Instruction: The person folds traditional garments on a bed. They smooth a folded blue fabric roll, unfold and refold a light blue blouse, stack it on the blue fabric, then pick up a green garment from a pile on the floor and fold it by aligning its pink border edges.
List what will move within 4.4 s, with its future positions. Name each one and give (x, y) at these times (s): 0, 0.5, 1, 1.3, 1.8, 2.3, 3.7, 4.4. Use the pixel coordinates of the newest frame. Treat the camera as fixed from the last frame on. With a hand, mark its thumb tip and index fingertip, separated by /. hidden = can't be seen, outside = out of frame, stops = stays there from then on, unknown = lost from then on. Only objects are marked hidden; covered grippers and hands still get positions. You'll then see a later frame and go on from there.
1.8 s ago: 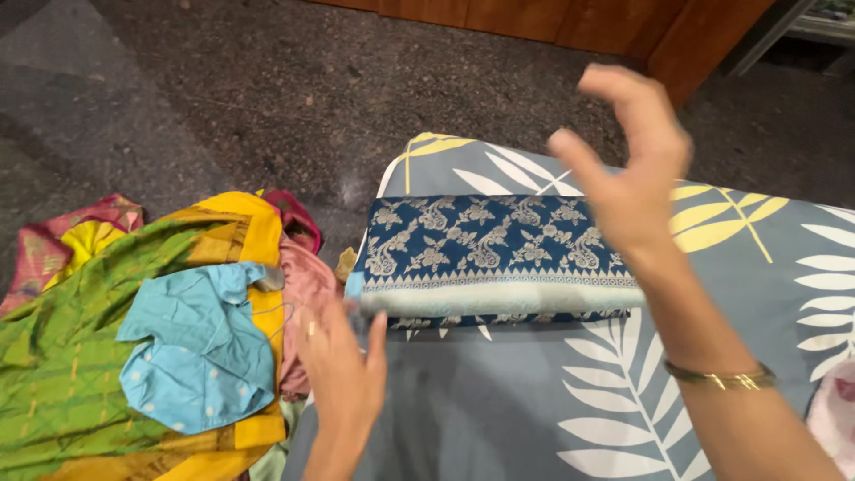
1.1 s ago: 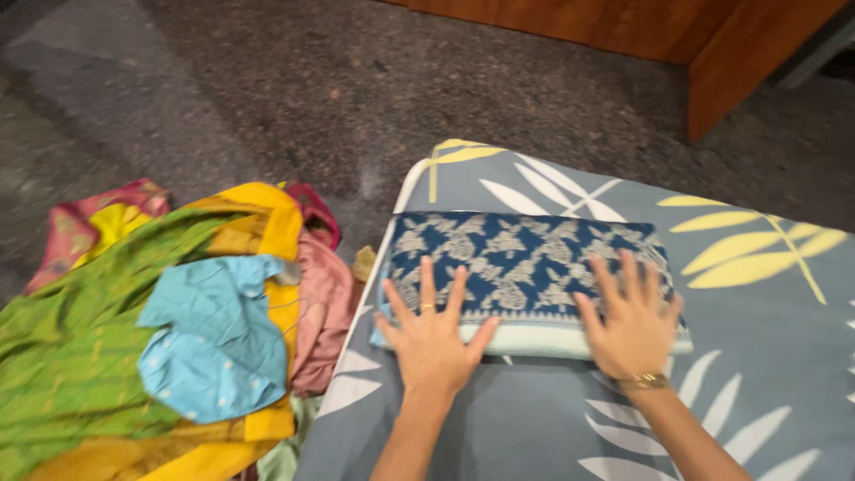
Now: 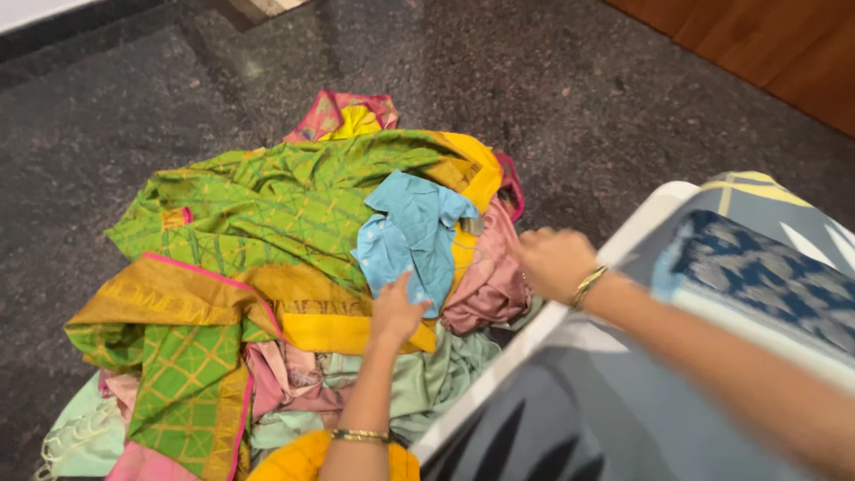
light blue dotted blouse: (410, 240) (410, 240) (410, 230) (464, 231) (469, 226) outside (776, 429) (766, 441)
left hand: (431, 303)/(408, 272) (451, 296)/(436, 285) (444, 265)/(434, 260) (439, 241)/(457, 224) (448, 174)/(500, 171) outside (564, 333)/(541, 380) (727, 366)/(716, 336)
right hand: (529, 270)/(523, 256) (473, 297)/(480, 276) (466, 310)/(469, 295) (475, 329)/(471, 317) (854, 188)/outside (779, 344)/(780, 275) outside (809, 448)/(851, 422)

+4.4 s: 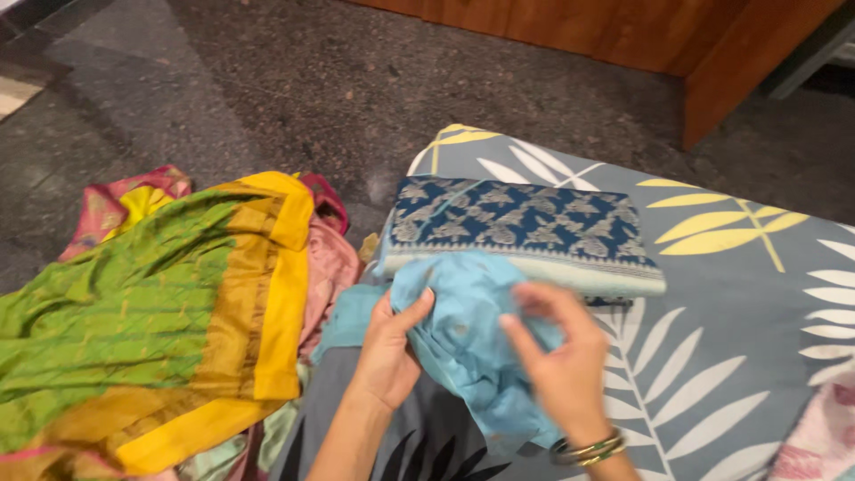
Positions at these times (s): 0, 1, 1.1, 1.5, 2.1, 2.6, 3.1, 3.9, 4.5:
light blue dotted blouse: (468, 341) (361, 321) (354, 335) (349, 365) (406, 318) (410, 331) (410, 352) (492, 287) (474, 303)
left hand: (430, 296)/(431, 272) (287, 339)/(280, 277) (309, 339)/(305, 284) (361, 351)/(369, 330) (338, 329)/(338, 337) (321, 342)/(304, 315) (351, 334)/(341, 304) (312, 300)/(306, 289) (356, 256)/(362, 214)
right hand: (496, 329)/(514, 294) (439, 298)/(417, 265) (399, 315)/(376, 281) (349, 329)/(344, 302) (458, 235)/(461, 231) (467, 217)/(466, 207) (450, 276)/(445, 260) (686, 192)/(689, 175) (553, 241)/(553, 218)

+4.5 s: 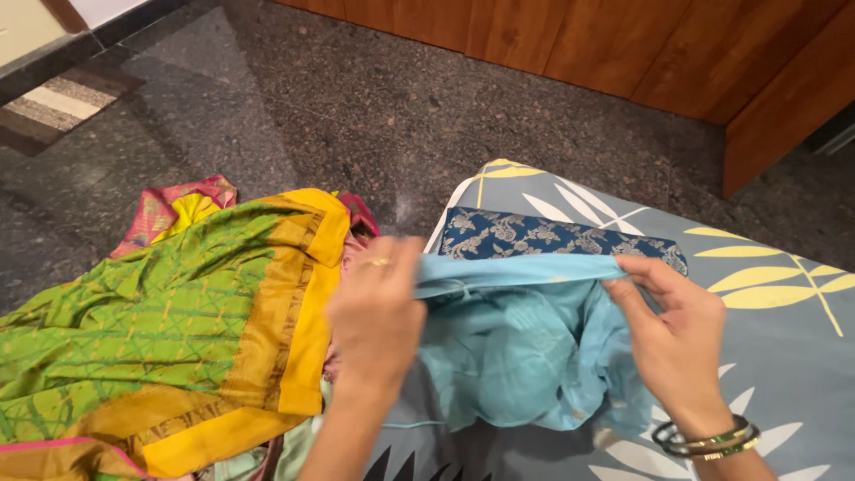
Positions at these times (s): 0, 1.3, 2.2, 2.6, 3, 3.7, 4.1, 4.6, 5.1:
light blue dotted blouse: (521, 341) (523, 304) (415, 119) (445, 292) (494, 321) (497, 328) (512, 348) (517, 361) (500, 337)
left hand: (412, 285)/(423, 245) (517, 351)/(511, 344) (265, 92)/(236, 58) (418, 192)/(391, 197) (471, 264)/(441, 266) (454, 255)/(444, 231) (494, 263)/(499, 242) (530, 301)/(520, 268) (442, 245)/(443, 234)
right hand: (604, 286)/(604, 263) (540, 317)/(557, 313) (634, 167)/(631, 136) (453, 259)/(479, 206) (535, 240)/(517, 216) (546, 242)/(534, 227) (532, 272)/(530, 229) (549, 268)/(551, 251) (539, 263)/(534, 234)

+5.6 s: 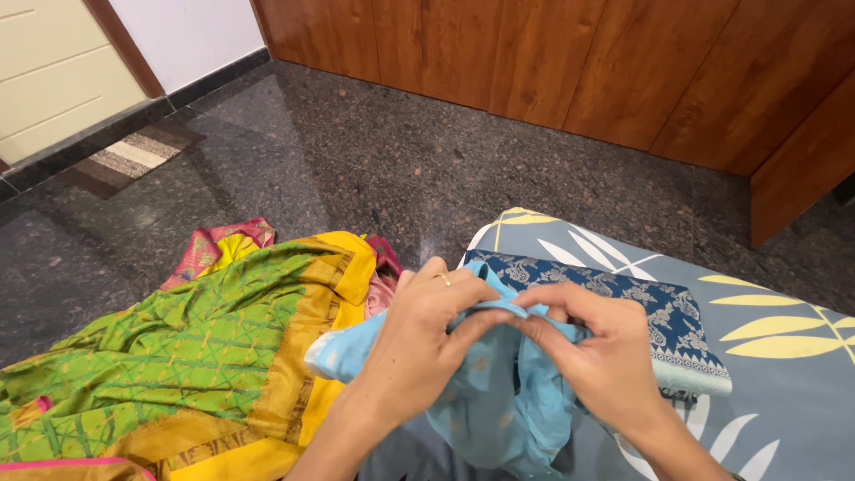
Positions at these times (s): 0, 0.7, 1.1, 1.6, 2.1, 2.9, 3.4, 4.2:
light blue dotted blouse: (501, 381) (405, 218) (479, 239) (432, 227) (335, 272) (295, 373) (334, 282) (442, 210)
left hand: (497, 316)/(487, 306) (235, 11)/(203, 21) (410, 261)/(402, 256) (258, 106)/(263, 114) (182, 103)/(187, 130) (228, 124)/(241, 144) (240, 239)/(249, 201) (389, 305)/(386, 287)
right hand: (520, 321)/(523, 298) (607, 83)/(661, 63) (591, 281)/(582, 260) (590, 108)/(594, 97) (390, 137)/(409, 128) (247, 190)/(267, 165) (319, 113)/(330, 96) outside

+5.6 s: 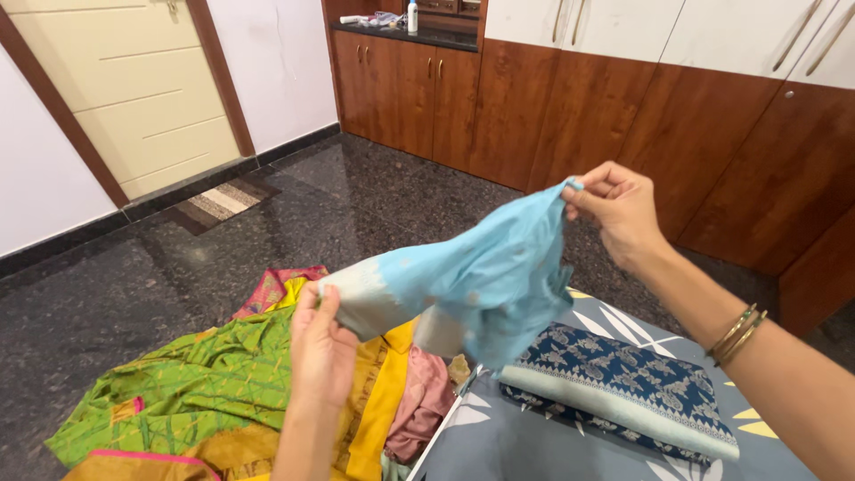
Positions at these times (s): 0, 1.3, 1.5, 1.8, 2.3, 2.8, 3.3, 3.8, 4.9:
light blue dotted blouse: (488, 274) (491, 287) (492, 287) (519, 287) (611, 417) (599, 430) (630, 417) (611, 407) (618, 419)
left hand: (333, 289)/(336, 289) (339, 290)/(336, 294) (336, 274)/(337, 285) (375, 266)/(378, 277) (482, 343)/(465, 336) (478, 357)/(469, 344) (498, 345)/(506, 346) (515, 353)/(513, 346) (474, 393)/(470, 388)
right hand: (569, 188)/(578, 184) (560, 196)/(566, 193) (564, 194)/(571, 188) (608, 209)/(616, 206) (645, 332)/(657, 321) (609, 396)/(633, 382) (675, 372)/(672, 368) (610, 403)/(628, 399) (577, 450)/(566, 418)

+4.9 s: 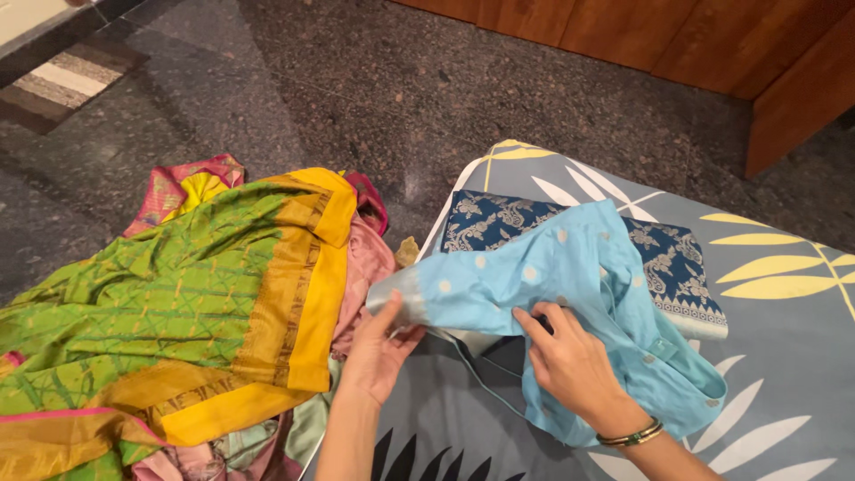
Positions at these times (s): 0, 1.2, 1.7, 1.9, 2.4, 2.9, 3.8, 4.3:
light blue dotted blouse: (581, 305) (578, 313) (580, 326) (591, 313) (610, 325) (601, 318) (609, 314) (603, 318)
left hand: (399, 298)/(399, 288) (380, 282)/(354, 262) (381, 304)/(376, 296) (441, 279)/(433, 278) (482, 306)/(433, 278) (455, 325)/(458, 347) (466, 298)/(459, 269) (441, 295)/(432, 272)
right hand: (530, 345)/(517, 311) (483, 278)/(506, 228) (536, 268)/(559, 224) (507, 342)/(513, 268) (723, 282)/(722, 285) (653, 255)/(670, 243) (563, 265)/(557, 240) (536, 276)/(543, 240)

